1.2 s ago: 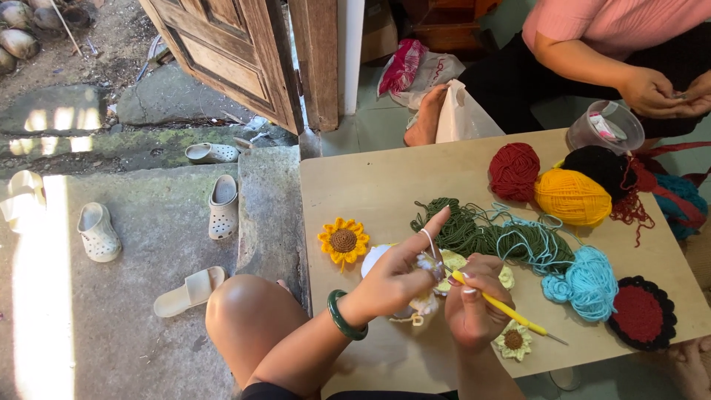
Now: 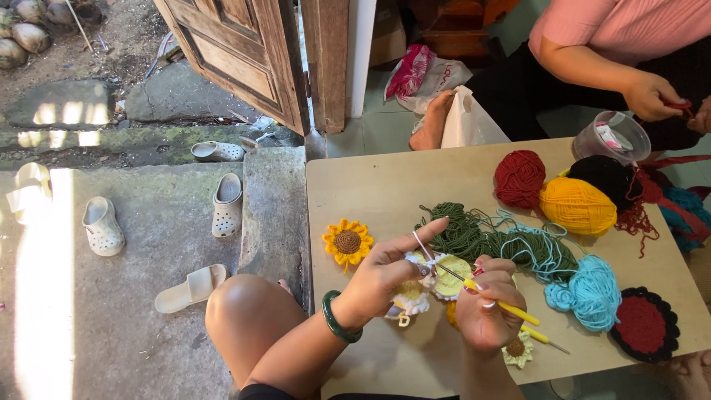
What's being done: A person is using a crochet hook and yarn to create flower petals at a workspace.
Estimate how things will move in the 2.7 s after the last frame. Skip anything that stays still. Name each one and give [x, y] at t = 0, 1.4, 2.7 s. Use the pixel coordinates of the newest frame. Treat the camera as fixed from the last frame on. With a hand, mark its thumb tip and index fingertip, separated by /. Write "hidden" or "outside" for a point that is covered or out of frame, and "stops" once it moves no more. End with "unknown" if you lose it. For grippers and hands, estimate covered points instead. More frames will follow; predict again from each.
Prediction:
yellow-handled crochet hook: [490, 294] [486, 285] [484, 277]
left hand: [418, 271]/[445, 224] [408, 276]/[417, 276] [416, 273]/[419, 268]
right hand: [488, 300]/[480, 294] [484, 288]/[478, 285] [477, 279]/[475, 271]

